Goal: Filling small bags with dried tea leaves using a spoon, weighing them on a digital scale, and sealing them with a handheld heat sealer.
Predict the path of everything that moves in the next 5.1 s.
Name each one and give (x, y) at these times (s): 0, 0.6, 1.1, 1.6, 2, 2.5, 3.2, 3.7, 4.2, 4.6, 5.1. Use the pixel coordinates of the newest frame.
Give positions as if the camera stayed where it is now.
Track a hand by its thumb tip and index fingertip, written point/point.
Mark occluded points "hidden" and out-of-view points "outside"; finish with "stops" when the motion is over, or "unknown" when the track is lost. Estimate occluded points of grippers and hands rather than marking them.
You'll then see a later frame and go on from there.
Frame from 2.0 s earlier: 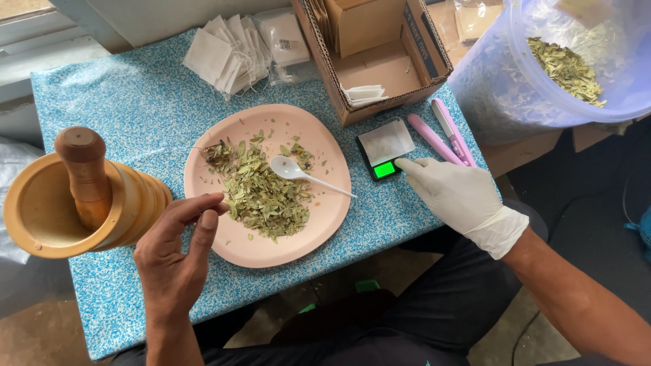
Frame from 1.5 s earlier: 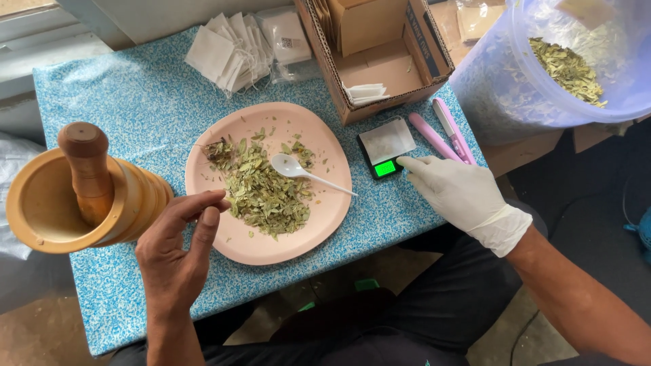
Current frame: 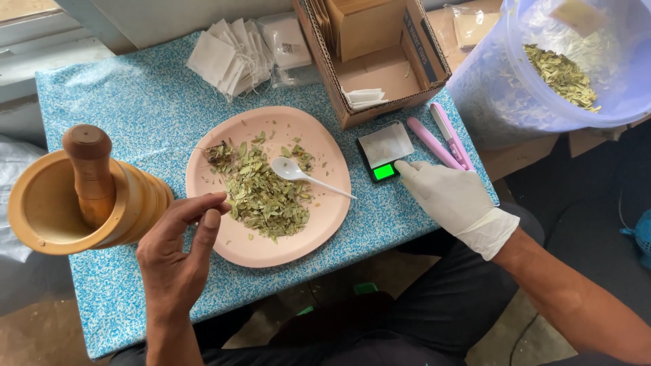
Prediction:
right hand: (422, 171)/(414, 175) (415, 176)/(400, 165) (411, 180)/(400, 160) (418, 179)/(420, 181) (416, 182)/(409, 170) (416, 187)/(401, 165) (416, 187)/(409, 163) (415, 189)/(409, 167) (417, 188)/(408, 169) (416, 189)/(401, 171) (413, 185)/(400, 170)

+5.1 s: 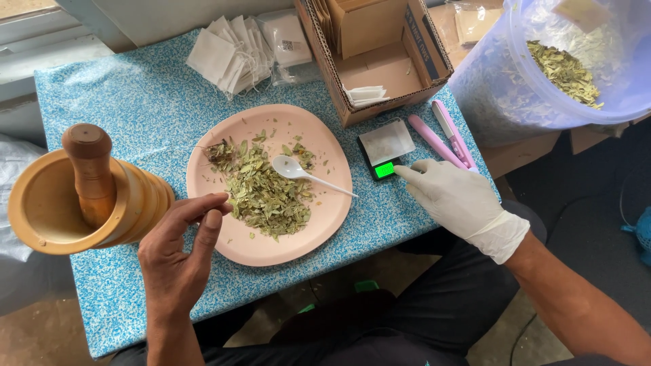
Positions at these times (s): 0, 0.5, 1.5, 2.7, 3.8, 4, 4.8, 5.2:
small white filled tea bag: (387, 142) (387, 142) (387, 142) (387, 142) (387, 142) (387, 142) (416, 128) (408, 133)
right hand: (414, 184)/(401, 169) (415, 186)/(407, 162) (414, 185)/(401, 169) (420, 170)/(415, 161) (432, 150)/(417, 133) (421, 137)/(407, 140) (432, 113)/(423, 115) (414, 114)/(408, 117)

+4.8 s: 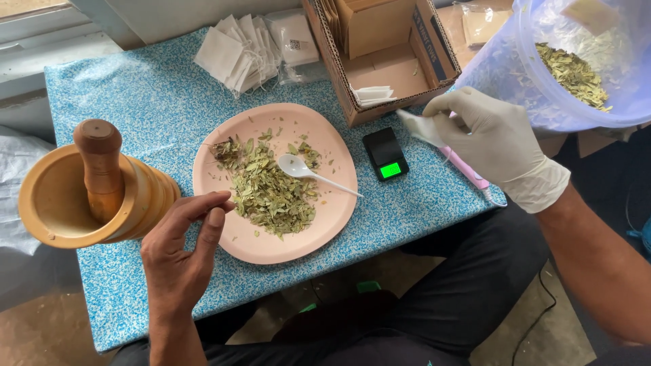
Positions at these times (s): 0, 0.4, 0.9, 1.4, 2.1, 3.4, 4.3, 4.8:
small white filled tea bag: (423, 128) (415, 133) (391, 142) (388, 146) stops
right hand: (440, 113)/(430, 115) (422, 114)/(415, 118) (415, 118)/(400, 117) (423, 108)/(415, 99) (421, 167)/(416, 164) (438, 136)/(405, 137) (423, 131)/(392, 133) (419, 141)/(391, 145)

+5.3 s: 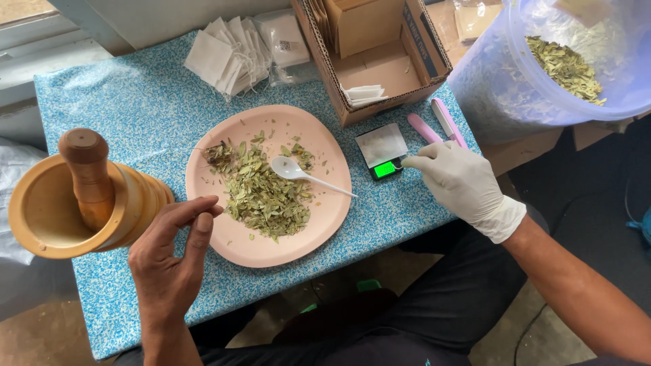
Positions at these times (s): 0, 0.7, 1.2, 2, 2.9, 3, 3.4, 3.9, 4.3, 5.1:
right hand: (427, 161)/(407, 162) (422, 162)/(402, 164) (422, 160)/(402, 168) (416, 134)/(401, 135) (380, 138)/(379, 141) (380, 136)/(383, 146) (385, 122)/(390, 130) (391, 123)/(387, 131) (418, 117)/(424, 120) (419, 146)/(416, 138)

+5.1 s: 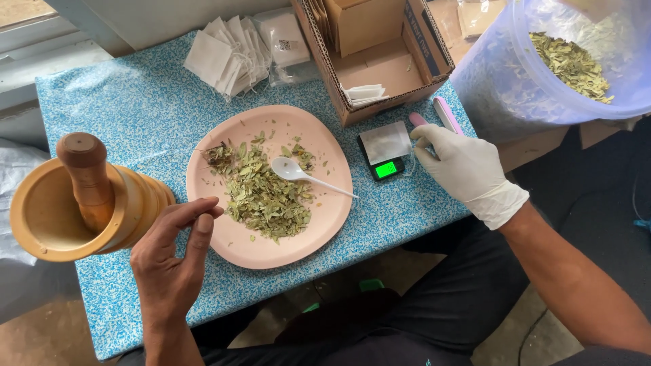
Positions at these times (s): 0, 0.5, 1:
right hand: (421, 145)/(418, 138) (416, 153)/(412, 139) (416, 156)/(405, 139)

